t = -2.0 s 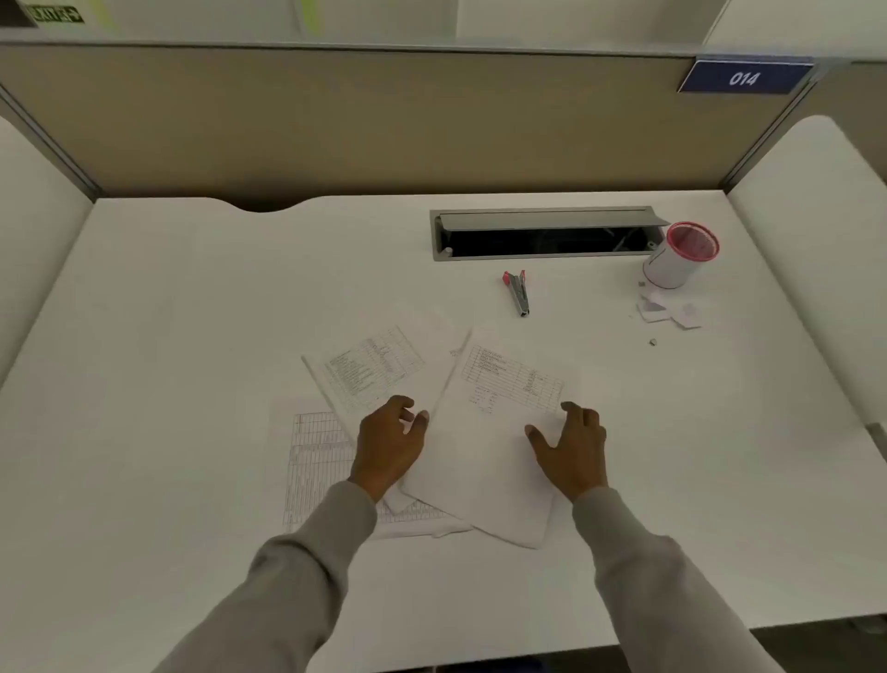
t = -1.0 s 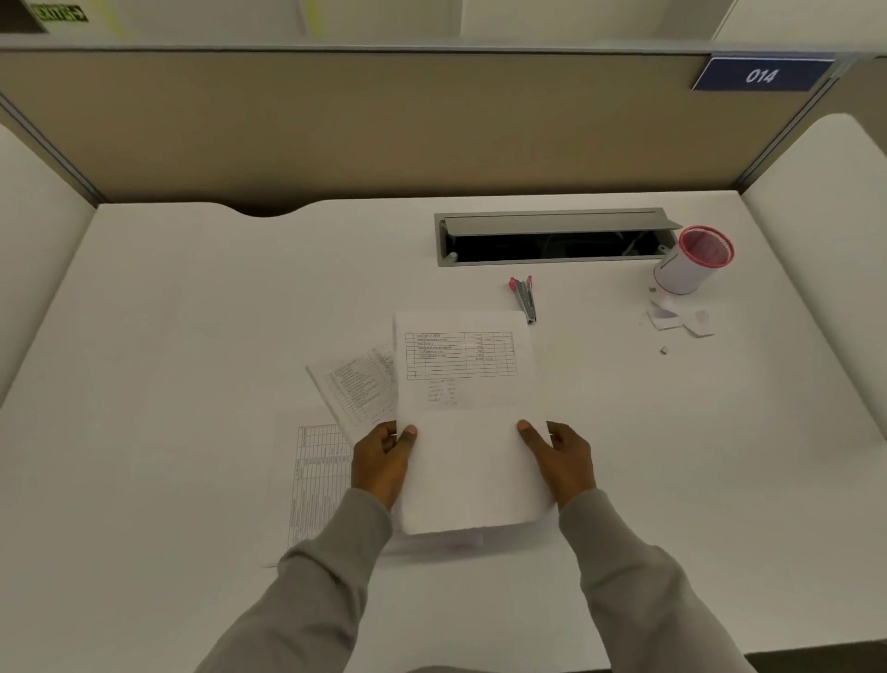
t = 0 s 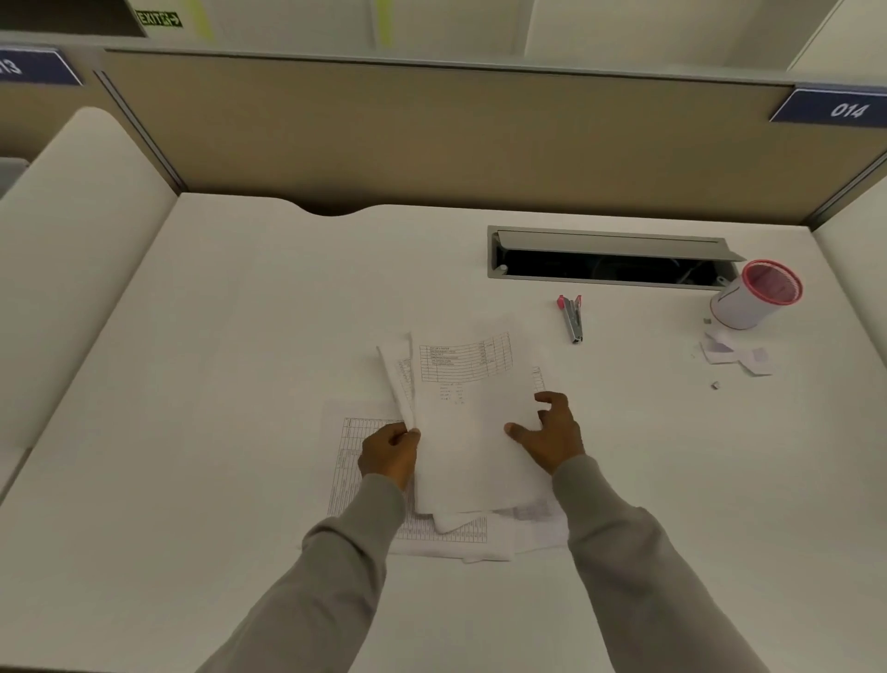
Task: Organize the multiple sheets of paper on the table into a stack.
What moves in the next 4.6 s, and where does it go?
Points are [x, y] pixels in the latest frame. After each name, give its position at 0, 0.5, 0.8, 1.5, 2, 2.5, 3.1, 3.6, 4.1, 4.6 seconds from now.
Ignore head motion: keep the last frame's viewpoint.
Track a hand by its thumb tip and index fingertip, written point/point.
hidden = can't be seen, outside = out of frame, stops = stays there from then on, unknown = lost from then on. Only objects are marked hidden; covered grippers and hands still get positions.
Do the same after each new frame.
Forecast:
printed sheet with small table: [474, 419] [542, 371] [580, 361] [551, 405] [524, 433] [523, 442] [523, 525] hidden hidden hidden
printed sheet with small table: [402, 382] [454, 344] [491, 313] [473, 371] [446, 402] [463, 395] hidden hidden hidden hidden
printed sheet with full-page table: [409, 486] [410, 486] [416, 493] [427, 510] [409, 510] [399, 527] [499, 472] [540, 488] [571, 500] [533, 488]
printed sheet with small table: hidden hidden hidden hidden hidden hidden hidden hidden [376, 450] [402, 461]
left hand: [418, 432]/[422, 432] [367, 488]/[303, 470] [371, 498]/[310, 477] [392, 508]/[333, 485] [390, 509]/[337, 484] [355, 422]/[359, 406] [441, 266]/[452, 246] [467, 316]/[427, 269] [481, 446]/[455, 402] [416, 445]/[347, 440]
right hand: [506, 424]/[533, 398] [584, 417]/[585, 399] [610, 410]/[613, 392] [592, 438]/[597, 420] [564, 461]/[568, 444] [564, 465]/[570, 450] [546, 473]/[548, 455] unknown

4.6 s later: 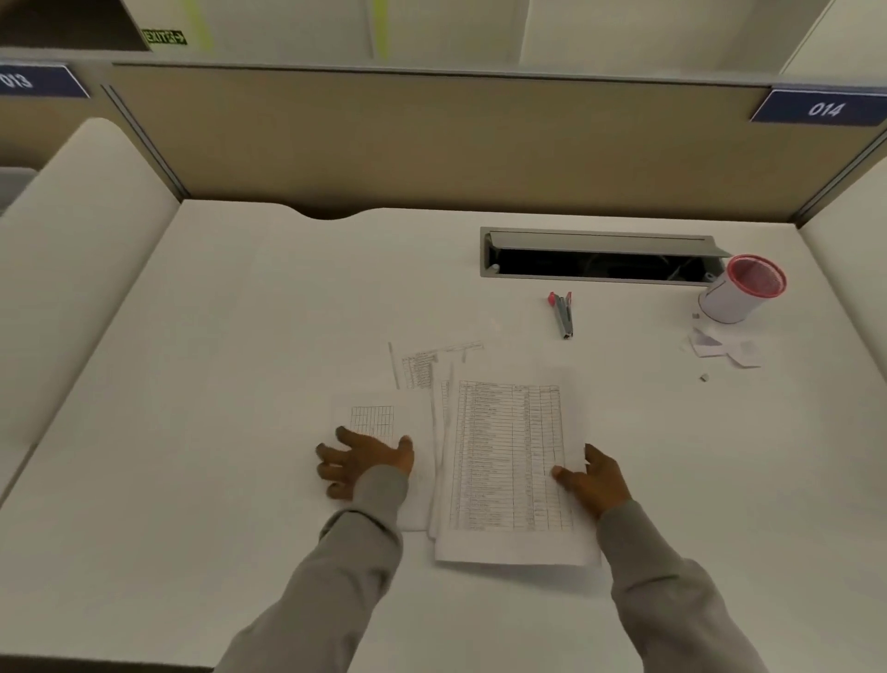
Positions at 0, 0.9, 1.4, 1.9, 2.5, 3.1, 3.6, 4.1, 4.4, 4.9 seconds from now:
printed sheet with full-page table: [513, 462] [542, 401] [476, 414] [608, 327] [599, 378] [548, 301] [552, 400] [497, 427] [498, 426] [496, 417]
printed sheet with small table: [395, 451] [407, 428] [372, 404] hidden hidden hidden hidden hidden hidden hidden
printed sheet with full-page table: [552, 507] [552, 507] [552, 507] [552, 507] [506, 468] [495, 439] [487, 479] [480, 521] [470, 522] [484, 510]
left hand: [409, 438]/[343, 434] [392, 383]/[395, 371] [408, 338]/[417, 341] [435, 389]/[399, 394] [479, 445]/[435, 419] [448, 415]/[442, 416] unknown
right hand: [548, 468]/[557, 449] [584, 421]/[582, 396] [534, 413]/[525, 392] [638, 377]/[632, 356] [630, 391]/[632, 374] [648, 353]/[648, 333] [603, 359]/[609, 341] [539, 434]/[558, 425] [537, 432]/[558, 408] [539, 421]/[536, 411]

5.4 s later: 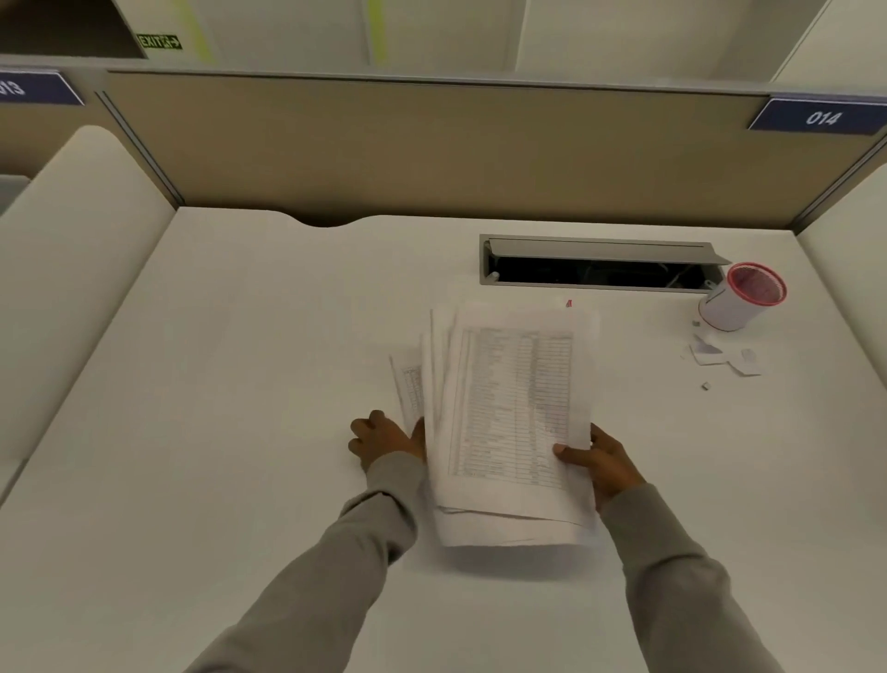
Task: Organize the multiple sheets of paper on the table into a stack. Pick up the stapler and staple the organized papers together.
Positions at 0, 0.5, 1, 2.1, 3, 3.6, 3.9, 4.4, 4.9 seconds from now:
printed sheet with full-page table: [520, 409] [551, 378] [502, 424] [500, 375] [486, 384] [477, 375] [472, 353] [479, 371] [474, 365]
printed sheet with dense table: [409, 389] [436, 409] [429, 411] hidden hidden hidden hidden hidden hidden
left hand: [423, 423]/[381, 421] [438, 430]/[407, 418] [423, 405]/[434, 421] [435, 391]/[430, 365] [433, 384]/[431, 378] [420, 385]/[419, 392] [419, 369]/[381, 334] [424, 355]/[424, 341] [385, 363]/[380, 358]
right hand: [550, 454]/[553, 425] [585, 431]/[581, 403] [542, 444]/[542, 430] [534, 401]/[540, 380] [536, 404]/[530, 385] [523, 389]/[520, 367] [535, 360]/[537, 347] [529, 360]/[529, 349] [559, 382]/[566, 351]

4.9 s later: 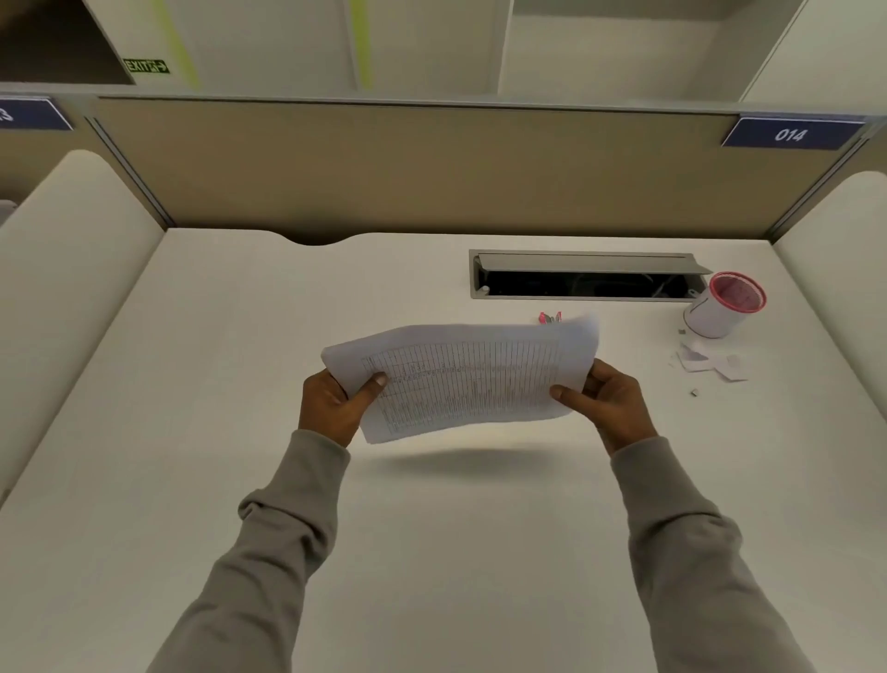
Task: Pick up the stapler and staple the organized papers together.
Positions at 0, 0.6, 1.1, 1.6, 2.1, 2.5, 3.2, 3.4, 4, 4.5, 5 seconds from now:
printed sheet with full-page table: [468, 379] [468, 379] [472, 387] [476, 346] [455, 359] [464, 373] [466, 364] [466, 363] [467, 351] [472, 343] [469, 359]
left hand: [380, 379]/[374, 375] [391, 408]/[388, 400] [402, 418]/[394, 414] [381, 364]/[371, 350] [402, 342]/[405, 332] [411, 341]/[418, 330] [415, 367]/[417, 366] [416, 365]/[420, 361] [385, 238]/[408, 223] [393, 259]/[394, 250] [390, 271]/[414, 300]
right hand: [553, 392]/[558, 362] [531, 411]/[541, 398] [532, 417]/[542, 414] [532, 414]/[539, 397] [521, 403]/[576, 384] [515, 350]/[512, 329] [505, 374]/[509, 352] [502, 374]/[507, 354] [514, 354]/[516, 327] [507, 354]/[508, 331] [499, 368]/[505, 343]

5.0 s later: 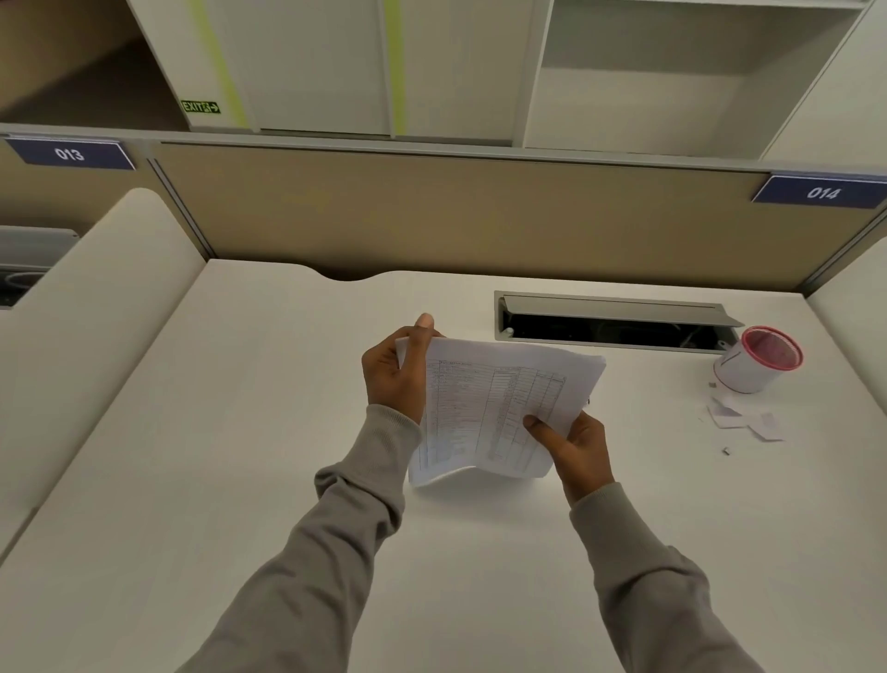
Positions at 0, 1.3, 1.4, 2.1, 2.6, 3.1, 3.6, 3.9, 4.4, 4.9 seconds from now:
printed sheet with full-page table: [496, 409] [495, 412] [493, 413] [491, 414] [505, 405] [500, 416] [489, 418] [490, 421] [487, 417] [506, 387]
left hand: [423, 320]/[445, 348] [446, 338]/[439, 330] [445, 343]/[441, 334] [419, 335]/[441, 365] [442, 335]/[423, 310] [431, 382]/[436, 383] [409, 414]/[407, 409] [415, 433]/[411, 424] [415, 434]/[412, 429] [409, 408]/[393, 393]
right hand: [525, 418]/[532, 393] [528, 420]/[533, 400] [528, 422]/[533, 401] [521, 426]/[527, 405] [554, 400]/[549, 390] [587, 415]/[591, 407] [566, 436]/[571, 416] [557, 445]/[564, 432] [553, 443]/[561, 440] [575, 417]/[584, 404]

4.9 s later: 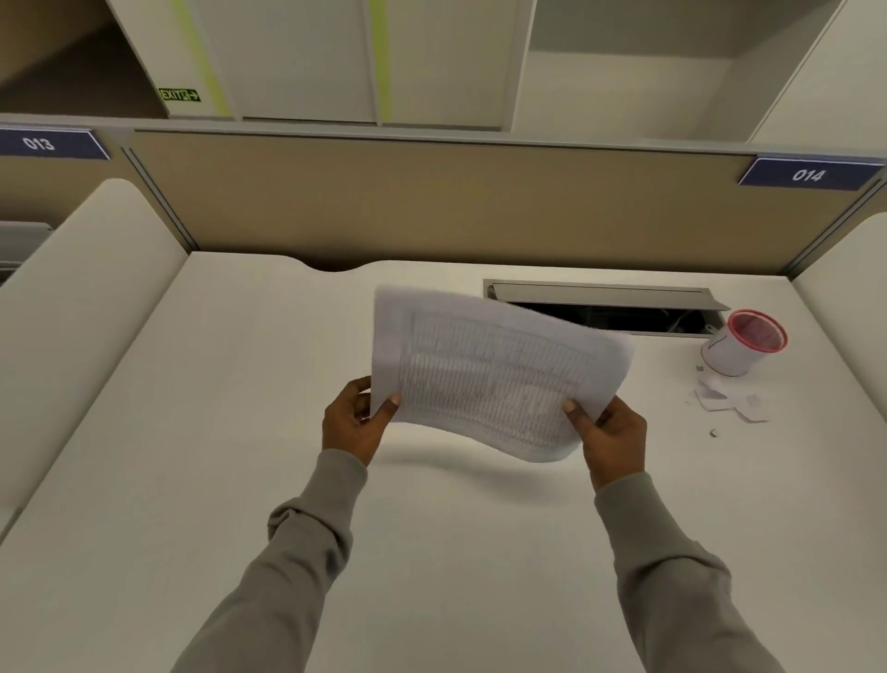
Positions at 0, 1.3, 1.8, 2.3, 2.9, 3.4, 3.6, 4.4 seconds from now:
printed sheet with full-page table: [495, 375] [473, 409] [469, 404] [475, 388] [477, 386] [480, 393] [482, 395] [487, 396]
left hand: [398, 398]/[382, 384] [425, 374]/[431, 359] [409, 366]/[412, 356] [420, 367]/[424, 362] [392, 297]/[412, 280] [372, 289]/[407, 267] [375, 292]/[410, 272] [419, 322]/[433, 311]
right hand: [564, 403]/[572, 390] [524, 373]/[530, 327] [519, 391]/[518, 367] [514, 397]/[519, 377] [528, 380]/[530, 353] [527, 387]/[528, 360] stops

